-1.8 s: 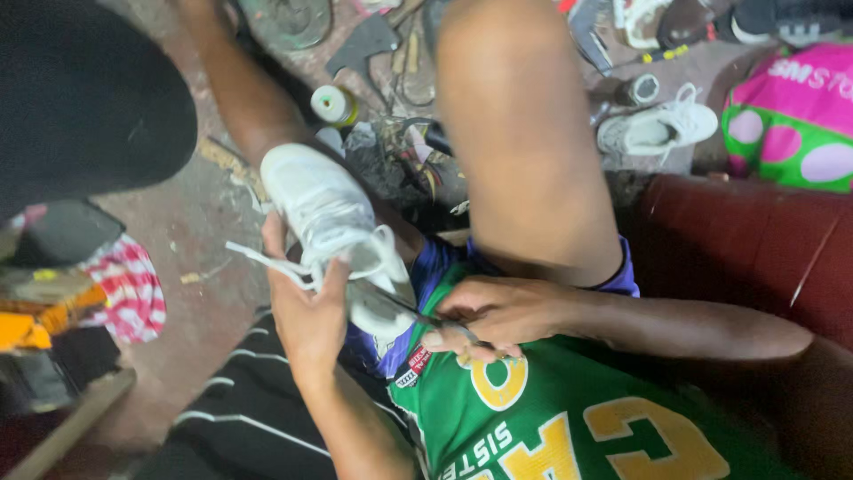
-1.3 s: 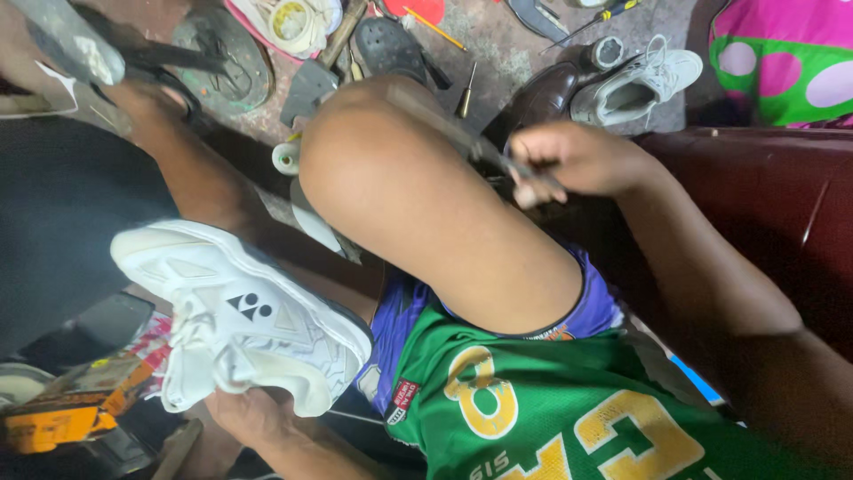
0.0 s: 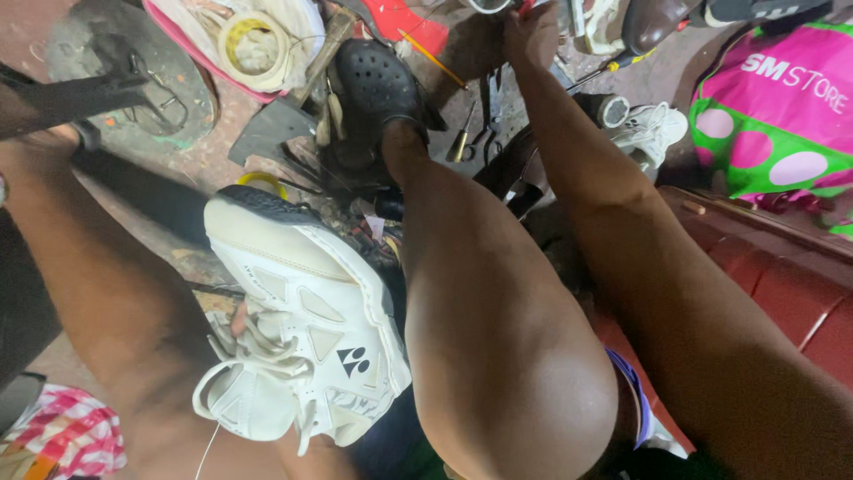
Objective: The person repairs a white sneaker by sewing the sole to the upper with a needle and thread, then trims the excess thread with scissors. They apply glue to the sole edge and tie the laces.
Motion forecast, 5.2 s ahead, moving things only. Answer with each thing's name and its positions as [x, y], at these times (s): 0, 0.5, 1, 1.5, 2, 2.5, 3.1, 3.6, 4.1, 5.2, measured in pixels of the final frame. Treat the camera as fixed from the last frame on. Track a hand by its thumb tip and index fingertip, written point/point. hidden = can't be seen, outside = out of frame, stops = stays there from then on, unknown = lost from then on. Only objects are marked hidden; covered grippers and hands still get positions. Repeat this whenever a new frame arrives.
white sneaker: [307, 320] [278, 333] [264, 411] [303, 468] outside outside outside outside outside outside
red lighter: [525, 8] [516, 152] [341, 358] [378, 404] [364, 460] outside [310, 474] outside outside outside
piece of white thread: [208, 451] [196, 469] outside outside hidden hidden hidden hidden hidden hidden
left hand: [247, 322]/[257, 293] [213, 324]/[225, 286] [213, 349]/[224, 298] [260, 439]/[262, 409] outside outside outside outside outside outside
right hand: outside [528, 145]/[518, 145] [287, 454]/[312, 312] outside/[347, 401] outside/[331, 456] outside/[311, 458] outside/[311, 470] outside outside outside

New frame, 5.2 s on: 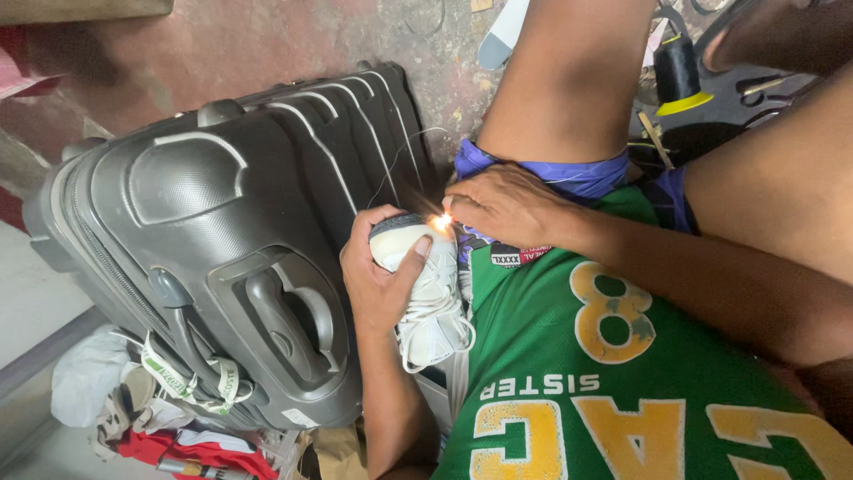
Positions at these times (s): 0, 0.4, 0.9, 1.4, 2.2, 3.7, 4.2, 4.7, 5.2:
red lighter: [449, 213] [452, 209] [454, 211] [456, 211] [457, 213] hidden [465, 219] stops
left hand: [426, 241]/[400, 218] [431, 240]/[405, 216] [433, 240]/[407, 215] [436, 238]/[410, 212] [436, 239]/[412, 213] [426, 248]/[403, 216] [437, 247]/[412, 214] [438, 248]/[414, 213] [443, 247]/[419, 214]
right hand: [451, 206]/[462, 213] [454, 202]/[458, 207] [454, 204]/[456, 206] [456, 202]/[458, 206] [460, 204]/[459, 209] [456, 220]/[478, 228] [469, 208]/[477, 221] stops

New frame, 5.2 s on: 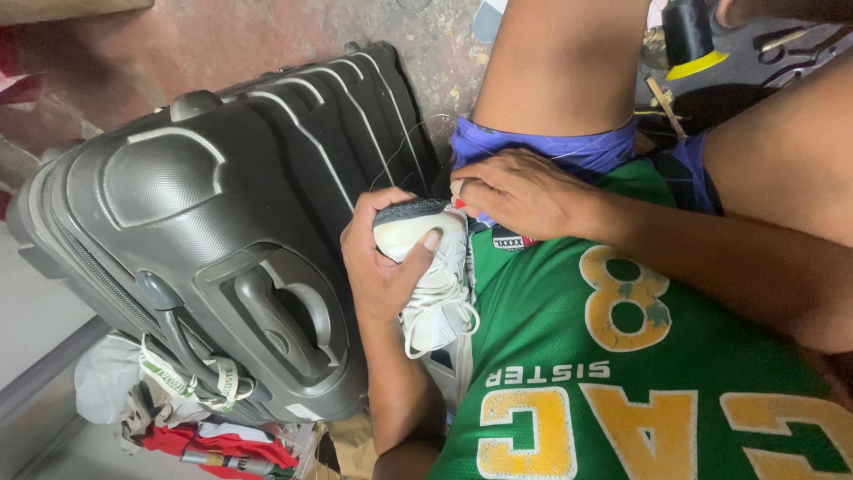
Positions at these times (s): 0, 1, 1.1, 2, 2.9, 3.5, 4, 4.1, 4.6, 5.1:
white sneaker: [428, 272] [467, 253] [472, 249] [647, 41] outside outside outside outside outside outside
red lighter: [458, 201] [541, 147] [549, 138] outside hidden hidden hidden hidden hidden hidden
left hand: [434, 232]/[408, 199] [497, 233]/[438, 134] [470, 227]/[430, 142] [543, 154]/[516, 121] outside outside outside outside outside outside
right hand: [466, 192]/[470, 203] [523, 234]/[530, 172] [529, 219]/[517, 159] outside outside outside outside outside outside outside

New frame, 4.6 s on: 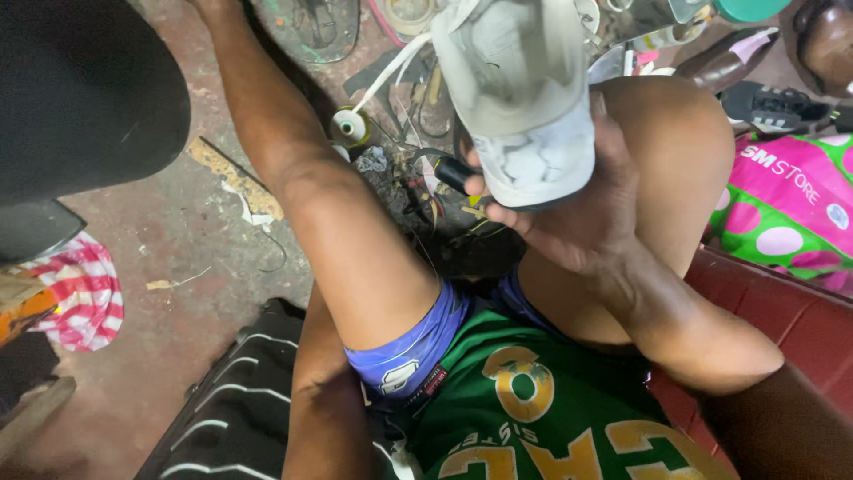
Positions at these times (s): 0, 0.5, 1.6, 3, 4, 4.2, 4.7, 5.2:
white sneaker: [517, 93] [537, 95] [385, 210] [284, 394] [366, 322] [368, 337] [404, 292] [393, 313]
light grey insole: hidden hidden outside [391, 391] [528, 358] [517, 360] [528, 341] [511, 368]
left hand: [329, 203]/[314, 203] [329, 193]/[307, 188] outside [337, 401]/[316, 396] [454, 361]/[429, 344] [404, 443]/[355, 423] [322, 320]/[312, 263] [314, 344]/[307, 269]
right hand: [607, 107]/[491, 113] [632, 111]/[508, 113] [497, 233]/[433, 238] [420, 440]/[416, 392] [450, 332]/[433, 306] [446, 311]/[424, 288] [451, 286]/[434, 273] [433, 300]/[411, 286]

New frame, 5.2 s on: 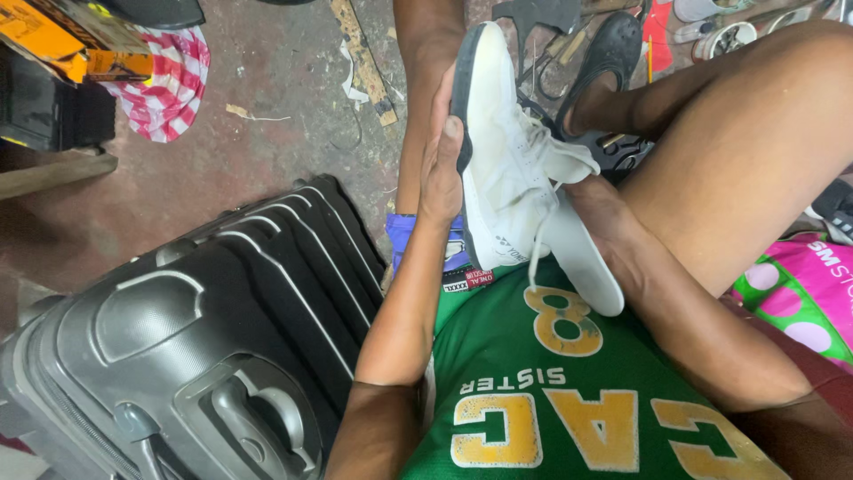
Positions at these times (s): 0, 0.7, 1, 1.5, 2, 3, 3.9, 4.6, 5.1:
white sneaker: [507, 153] [499, 163] [510, 153] [507, 159] [500, 157] [496, 150] [491, 147] [501, 159] [464, 150]
light grey insole: [584, 261] [561, 278] [566, 267] [564, 259] [552, 247] hidden hidden hidden [486, 234]
left hand: [446, 123]/[456, 71] [433, 140]/[460, 87] [442, 136]/[460, 91] [437, 147]/[480, 112] [431, 143]/[476, 116] [413, 127]/[465, 96] [411, 119]/[466, 87] [425, 127]/[480, 104] [388, 109]/[464, 68]
right hand: [545, 162]/[521, 151] [541, 169]/[511, 161] [554, 175]/[518, 166] [546, 170]/[517, 159] [534, 172]/[508, 160] [528, 256]/[550, 198] [537, 253]/[521, 231] [527, 278]/[513, 261] [491, 303]/[495, 237]

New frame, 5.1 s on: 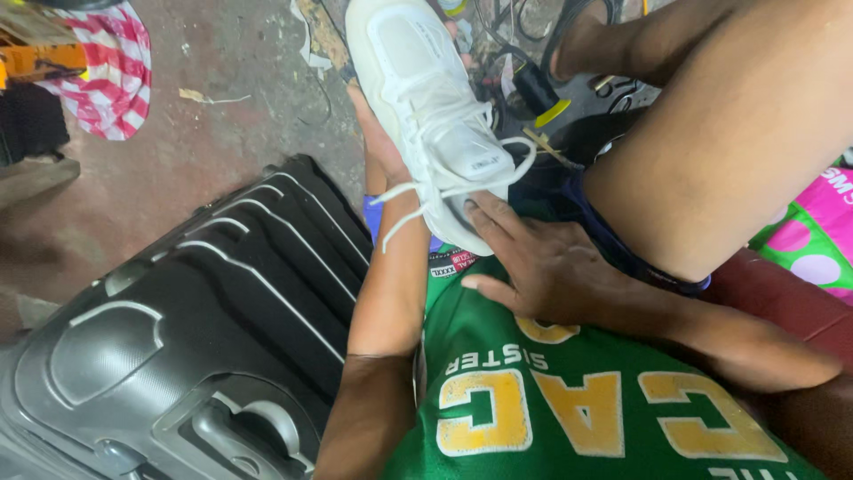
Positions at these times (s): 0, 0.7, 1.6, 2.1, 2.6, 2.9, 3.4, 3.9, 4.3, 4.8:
white sneaker: [429, 120] [444, 123] [434, 89] [409, 108] [427, 98] [418, 101] [429, 101] [451, 132] [488, 138] [521, 148]
light grey insole: [464, 211] [469, 217] hidden hidden hidden hidden hidden [465, 201] [494, 214] hidden
left hand: [340, 83]/[421, 25] [346, 71]/[439, 14] [437, 180]/[429, 160] [440, 173]/[432, 152] [456, 172]/[442, 150] [455, 172]/[445, 148] [443, 168]/[427, 150] [419, 153]/[410, 114] [454, 185]/[450, 115] [498, 196]/[476, 166]
right hand: [475, 284]/[473, 213] [506, 165]/[456, 174] [502, 147]/[482, 119] [489, 162]/[481, 116] [504, 157]/[493, 109] [498, 160]/[491, 111] [501, 142]/[469, 123] [508, 172]/[489, 137] [534, 176]/[541, 168] [573, 228]/[587, 221]

